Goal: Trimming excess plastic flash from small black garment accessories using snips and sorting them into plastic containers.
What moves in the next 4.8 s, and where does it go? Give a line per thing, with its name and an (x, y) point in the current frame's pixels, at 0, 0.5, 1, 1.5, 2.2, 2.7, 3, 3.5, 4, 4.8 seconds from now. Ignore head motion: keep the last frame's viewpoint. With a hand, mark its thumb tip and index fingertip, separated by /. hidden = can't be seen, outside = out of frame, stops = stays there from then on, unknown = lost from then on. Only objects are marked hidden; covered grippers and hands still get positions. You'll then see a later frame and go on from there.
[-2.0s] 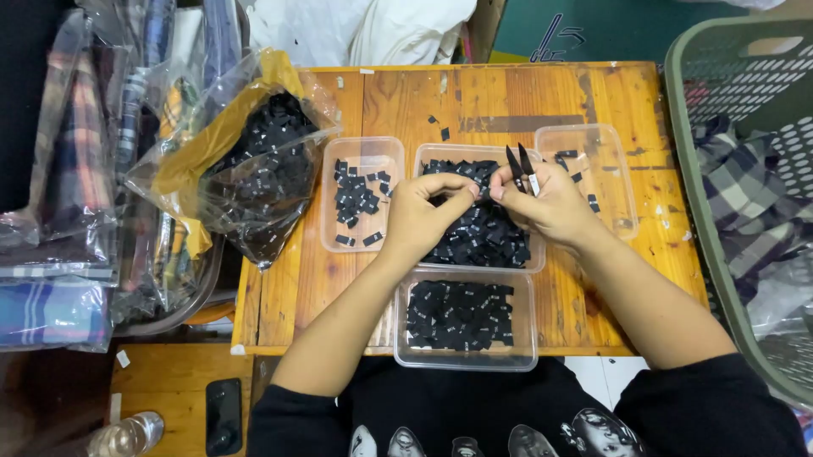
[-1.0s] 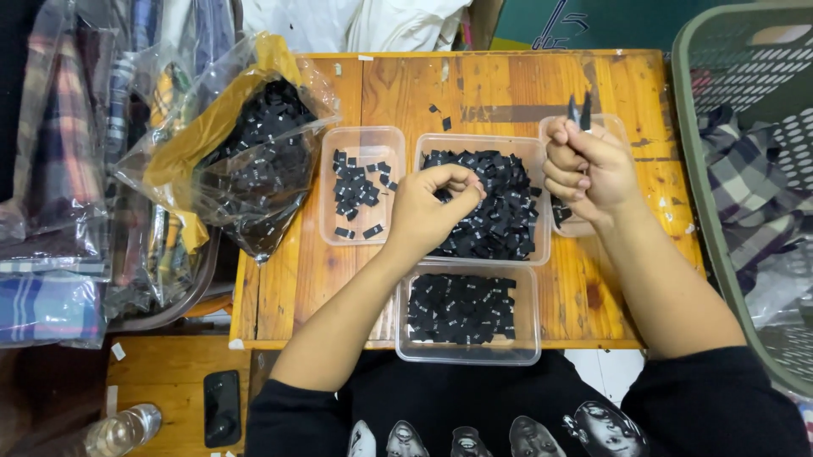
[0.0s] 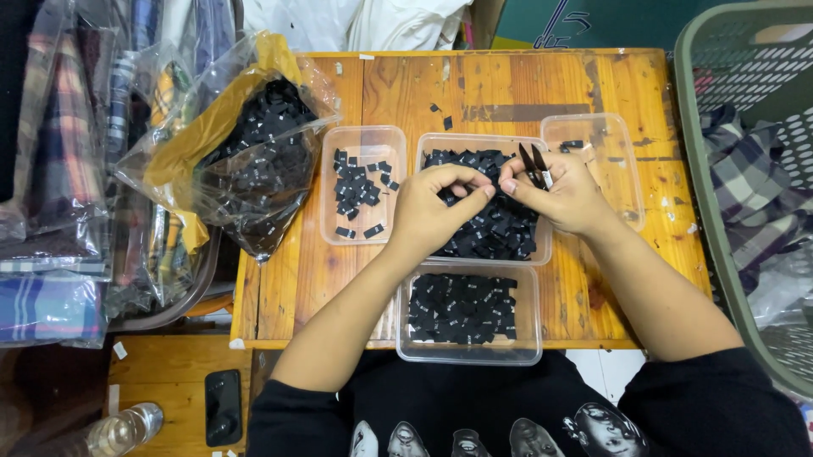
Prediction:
black thread snips: (536, 169) (539, 159) (504, 181) (505, 182) (504, 182) (504, 181) (505, 180) (530, 172) stops
right hand: (498, 185)/(500, 177) (510, 170)/(508, 171) (510, 170)/(498, 206) (511, 165)/(511, 210) (508, 166)/(515, 213) (508, 164)/(515, 210) (511, 163)/(516, 209) (493, 189)/(493, 179) (498, 174)/(495, 165) (495, 183)/(498, 174)

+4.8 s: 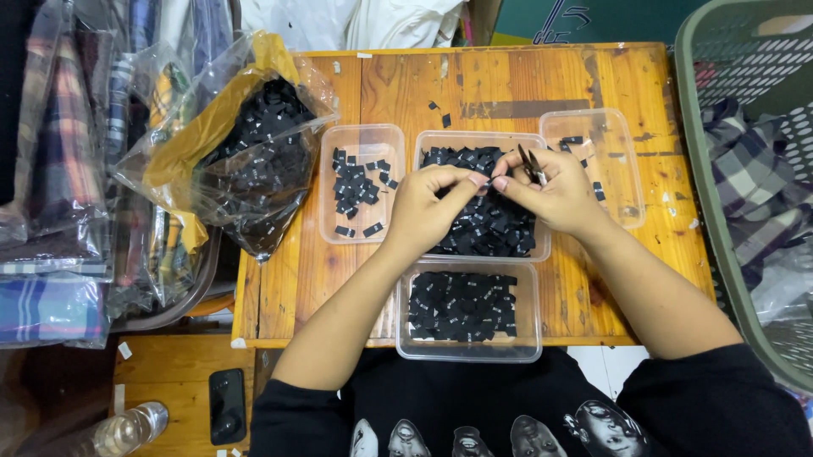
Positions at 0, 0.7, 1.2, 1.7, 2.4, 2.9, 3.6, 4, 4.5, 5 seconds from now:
black thread snips: (532, 168) (530, 197) (558, 145) (602, 142) (531, 188) (539, 171) (539, 173) (537, 182) (537, 175) (543, 171)
small black size label: (489, 182) (494, 211) (515, 160) hidden hidden hidden hidden hidden hidden hidden
left hand: (477, 179)/(488, 182) (476, 176)/(482, 176) (486, 203)/(487, 193) (491, 213)/(475, 188) (480, 203)/(489, 185) (480, 202)/(488, 186) (478, 187)/(488, 178) (484, 187)/(485, 188) (474, 182)/(480, 192) (474, 194)/(484, 180)
right hand: (493, 181)/(495, 172) (492, 219)/(493, 212) (516, 162)/(514, 156) (575, 163)/(586, 163) (499, 201)/(498, 181) (513, 173)/(508, 165) (512, 178)/(509, 175) (501, 199)/(500, 175) (513, 175)/(506, 177) (518, 165)/(501, 170)

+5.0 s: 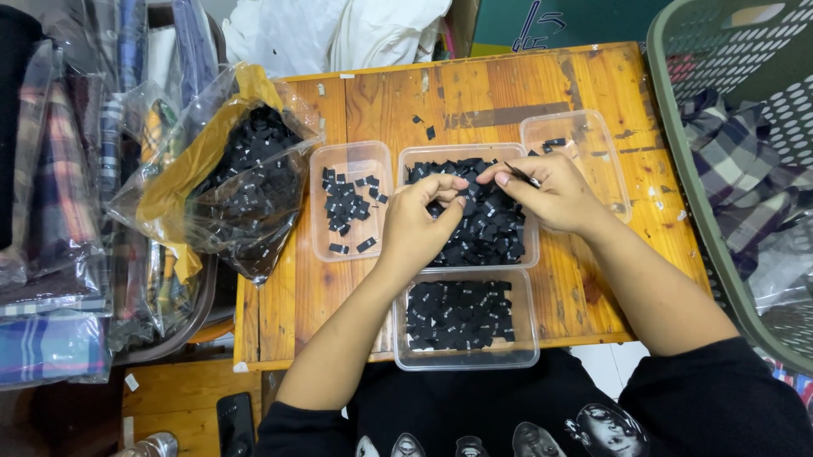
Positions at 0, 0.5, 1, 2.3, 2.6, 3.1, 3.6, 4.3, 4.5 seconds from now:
black thread snips: (522, 176) (517, 180) (526, 169) (522, 170) (490, 190) (480, 191) stops
left hand: (458, 204)/(466, 189) (469, 211)/(471, 187) (456, 197)/(467, 179) (476, 197)/(474, 189) (463, 184)/(465, 177) (464, 188)/(467, 182) stops
right hand: (498, 173)/(482, 179) (486, 194)/(487, 193) (496, 184)/(497, 182) (497, 176)/(488, 172) (499, 179)/(479, 210) (491, 184)/(487, 221) stops

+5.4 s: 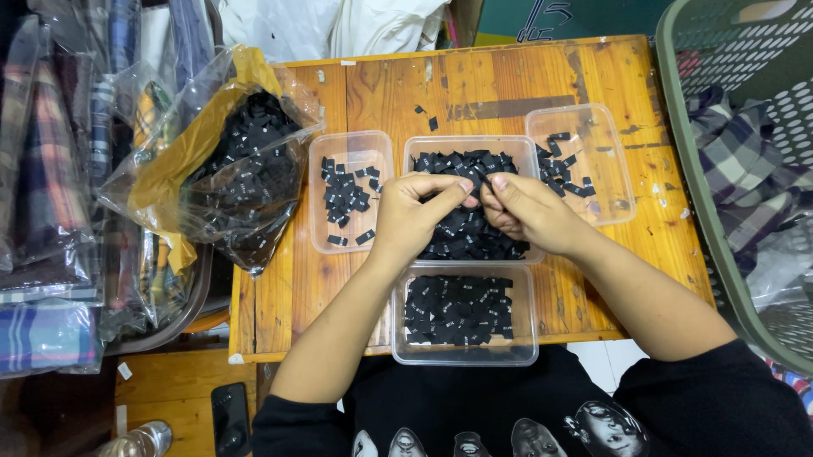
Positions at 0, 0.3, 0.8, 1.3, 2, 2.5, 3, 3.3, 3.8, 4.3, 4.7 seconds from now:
black thread snips: (488, 184) (515, 168) (518, 164) (508, 175) (514, 174) (516, 176) (512, 179) (511, 179) (514, 176) (519, 166) (518, 167)
small black size label: (475, 184) (476, 186) (483, 195) (482, 183) (469, 176) (479, 188) (479, 192) (481, 193) (476, 189) (465, 178) (459, 168)
left hand: (471, 184)/(476, 181) (471, 186)/(478, 183) (482, 202)/(485, 194) (480, 190)/(484, 175) (470, 183)/(466, 174) (478, 193)/(472, 183) (464, 182)/(465, 179) (470, 181)/(470, 175) (468, 183)/(468, 181) (461, 179)/(461, 177) (456, 169)/(458, 147)
right hand: (498, 174)/(493, 211) (489, 179)/(482, 178) (491, 178)/(489, 172) (487, 187)/(485, 187) (477, 182)/(475, 172) (480, 192)/(479, 186) (487, 196)/(484, 193) (487, 196)/(484, 190) (487, 192)/(484, 189) (494, 174)/(488, 174) (493, 174)/(488, 173)

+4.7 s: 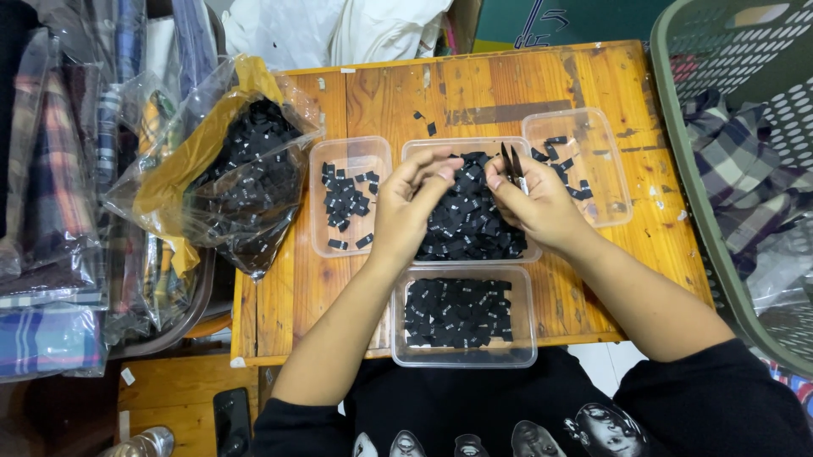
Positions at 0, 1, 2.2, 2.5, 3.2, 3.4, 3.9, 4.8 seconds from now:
black thread snips: (514, 170) (509, 186) (481, 194) stops
small black size label: (456, 171) (467, 189) (468, 192) stops
left hand: (453, 173)/(455, 151) (470, 189)/(468, 181) (466, 196)/(469, 189) (465, 196)/(468, 191) (469, 199)/(470, 193) stops
right hand: (490, 177)/(486, 177) (522, 154)/(480, 197) (483, 181)/(496, 224) stops

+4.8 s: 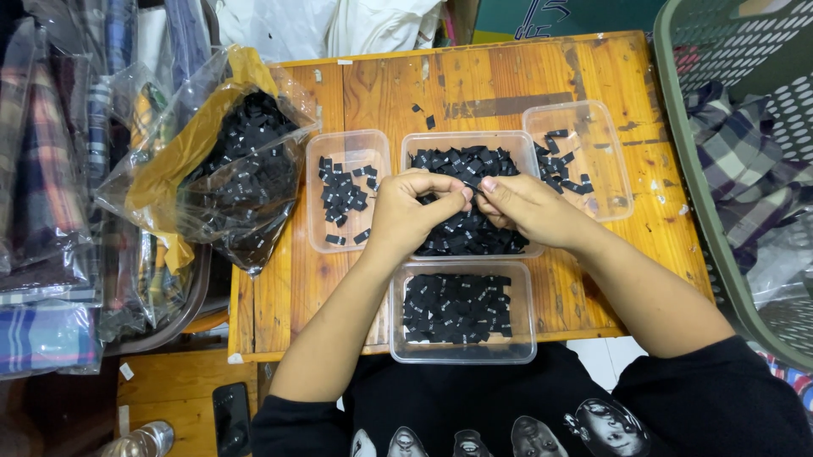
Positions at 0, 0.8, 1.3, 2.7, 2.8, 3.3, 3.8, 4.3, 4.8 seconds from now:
black thread snips: (479, 189) (493, 183) (511, 177) (513, 168) (516, 164) (485, 182) stops
left hand: (468, 197)/(469, 190) (472, 192)/(471, 182) (474, 194)/(471, 181) (474, 192)/(472, 186) (469, 186)/(468, 181) (466, 178)/(464, 168) (470, 183)/(469, 172) stops
right hand: (480, 176)/(499, 219) (497, 162)/(489, 209) (476, 197)/(474, 193) (482, 182)/(480, 180) (487, 173)/(485, 176) (492, 170)/(484, 209) (496, 166)/(489, 209) stops

